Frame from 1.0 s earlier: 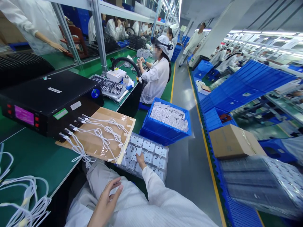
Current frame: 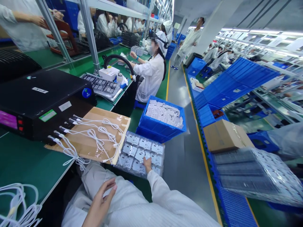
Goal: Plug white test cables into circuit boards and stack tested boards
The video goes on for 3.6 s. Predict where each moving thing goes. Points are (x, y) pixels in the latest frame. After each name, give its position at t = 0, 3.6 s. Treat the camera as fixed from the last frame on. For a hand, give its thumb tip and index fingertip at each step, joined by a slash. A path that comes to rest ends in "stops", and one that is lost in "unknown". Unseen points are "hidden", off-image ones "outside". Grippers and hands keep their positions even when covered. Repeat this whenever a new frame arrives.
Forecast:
right hand: (145, 154)/(146, 154) (127, 163)/(128, 165)

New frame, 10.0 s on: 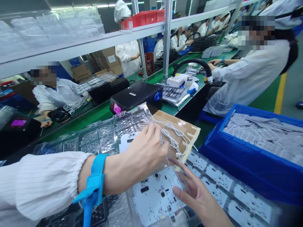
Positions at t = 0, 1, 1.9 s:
clear plastic tray, mostly empty: (102, 167) (113, 157) (119, 135)
bunch of white circuit boards: (159, 137) (159, 133) (177, 158)
left hand: (156, 152)/(153, 155) (158, 148)/(165, 140) (169, 169)/(179, 159)
right hand: (175, 183)/(171, 159) (183, 159)/(173, 147) (188, 144)/(171, 135)

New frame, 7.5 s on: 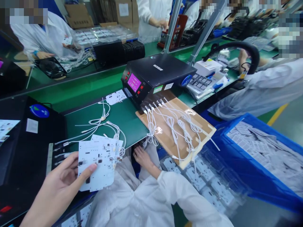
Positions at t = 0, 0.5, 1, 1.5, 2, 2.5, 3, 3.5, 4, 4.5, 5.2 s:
bunch of white circuit boards: (98, 163) (104, 157) (112, 154) (121, 152) (127, 156) (127, 156) (113, 145) (114, 148) (114, 145) (119, 147) (125, 144)
white test cable: (151, 132) (151, 132) (153, 139) (152, 133) (152, 134) (152, 133) (151, 132) (152, 134) (151, 134) (151, 128) (152, 133)
left hand: (97, 161)/(91, 150) (102, 153)/(91, 142) unknown

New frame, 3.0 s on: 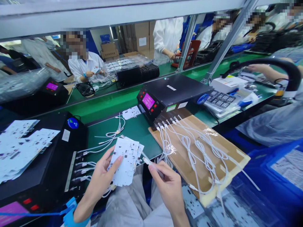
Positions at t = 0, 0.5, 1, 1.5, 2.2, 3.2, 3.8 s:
bunch of white circuit boards: (125, 161) (125, 165) (125, 161) (130, 164) (137, 162) (132, 154) (112, 154)
single white circuit board: hidden hidden hidden hidden hidden (142, 156) (140, 138)
left hand: (125, 153)/(117, 143) (126, 155)/(121, 146) (124, 155)/(121, 145) (132, 160)/(131, 153) (138, 166)/(141, 157) (137, 160)/(136, 150) (115, 149)/(108, 145)
right hand: (150, 166)/(146, 163) (146, 172)/(142, 170) (146, 170)/(141, 166) unknown

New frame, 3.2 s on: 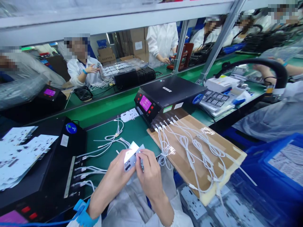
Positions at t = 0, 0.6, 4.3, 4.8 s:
bunch of white circuit boards: (131, 156) (111, 157) (136, 170) (140, 173)
single white circuit board: (140, 158) (139, 139) (144, 139) (144, 139)
white test cable: (163, 153) (163, 150) (163, 146) (163, 146)
left hand: (136, 162)/(135, 152) (114, 152)/(107, 148) (139, 168)/(131, 157) (143, 169)/(135, 157)
right hand: (140, 157)/(136, 155) (150, 136)/(147, 134) (211, 198)/(194, 182) (197, 184)/(186, 172)

